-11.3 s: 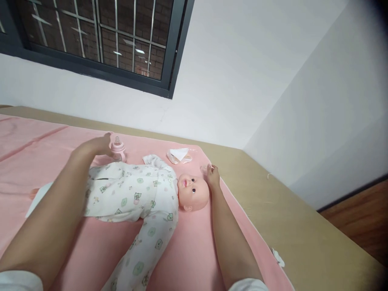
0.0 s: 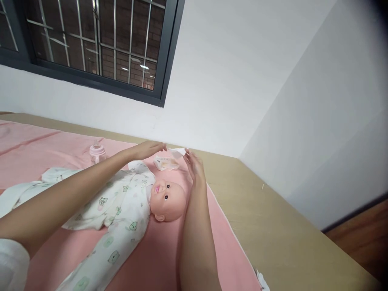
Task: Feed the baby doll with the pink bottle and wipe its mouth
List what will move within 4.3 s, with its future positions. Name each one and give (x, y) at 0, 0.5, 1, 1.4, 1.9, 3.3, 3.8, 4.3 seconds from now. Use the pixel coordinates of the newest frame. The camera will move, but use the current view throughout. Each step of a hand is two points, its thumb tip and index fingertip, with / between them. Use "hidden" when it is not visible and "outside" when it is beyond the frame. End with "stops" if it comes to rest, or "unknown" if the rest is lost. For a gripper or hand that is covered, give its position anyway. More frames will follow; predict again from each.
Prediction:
white tissue: (176, 151) (163, 177) (153, 177) (144, 199) (145, 200) (148, 195) (151, 193) (151, 189)
left hand: (167, 145)/(166, 153) (157, 165)/(168, 152) (145, 166)/(148, 169) (151, 188)/(145, 189) (149, 188)/(143, 189) (143, 180)/(152, 186) (148, 187)/(148, 190) (149, 182)/(156, 184)
right hand: (188, 151)/(187, 151) (164, 168)/(166, 156) (165, 158)/(163, 149) (175, 161)/(173, 157) (173, 166)/(171, 164) unknown

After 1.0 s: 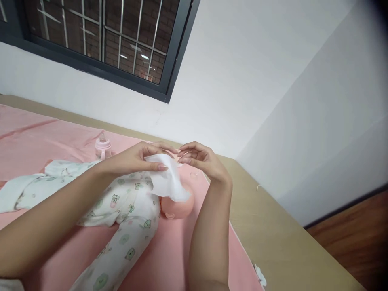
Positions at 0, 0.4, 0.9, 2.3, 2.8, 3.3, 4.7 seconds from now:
white tissue: (168, 178) (156, 198) (155, 198) (159, 194) (160, 191) (160, 187) (155, 156)
left hand: (168, 168)/(167, 170) (169, 189)/(161, 189) (162, 187)/(157, 189) (159, 180)/(167, 186) (161, 186)/(160, 189) (161, 181)/(167, 183) (152, 166)/(158, 149)
right hand: (184, 160)/(181, 150) (185, 160)/(181, 156) (180, 165)/(177, 163) unknown

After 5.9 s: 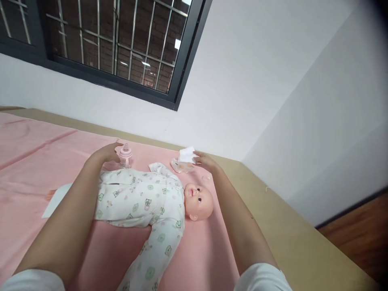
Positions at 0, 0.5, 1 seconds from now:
white tissue: (187, 155) (184, 163) (184, 163)
right hand: (193, 159)/(191, 153) (200, 167)/(200, 158) (206, 174)/(213, 167)

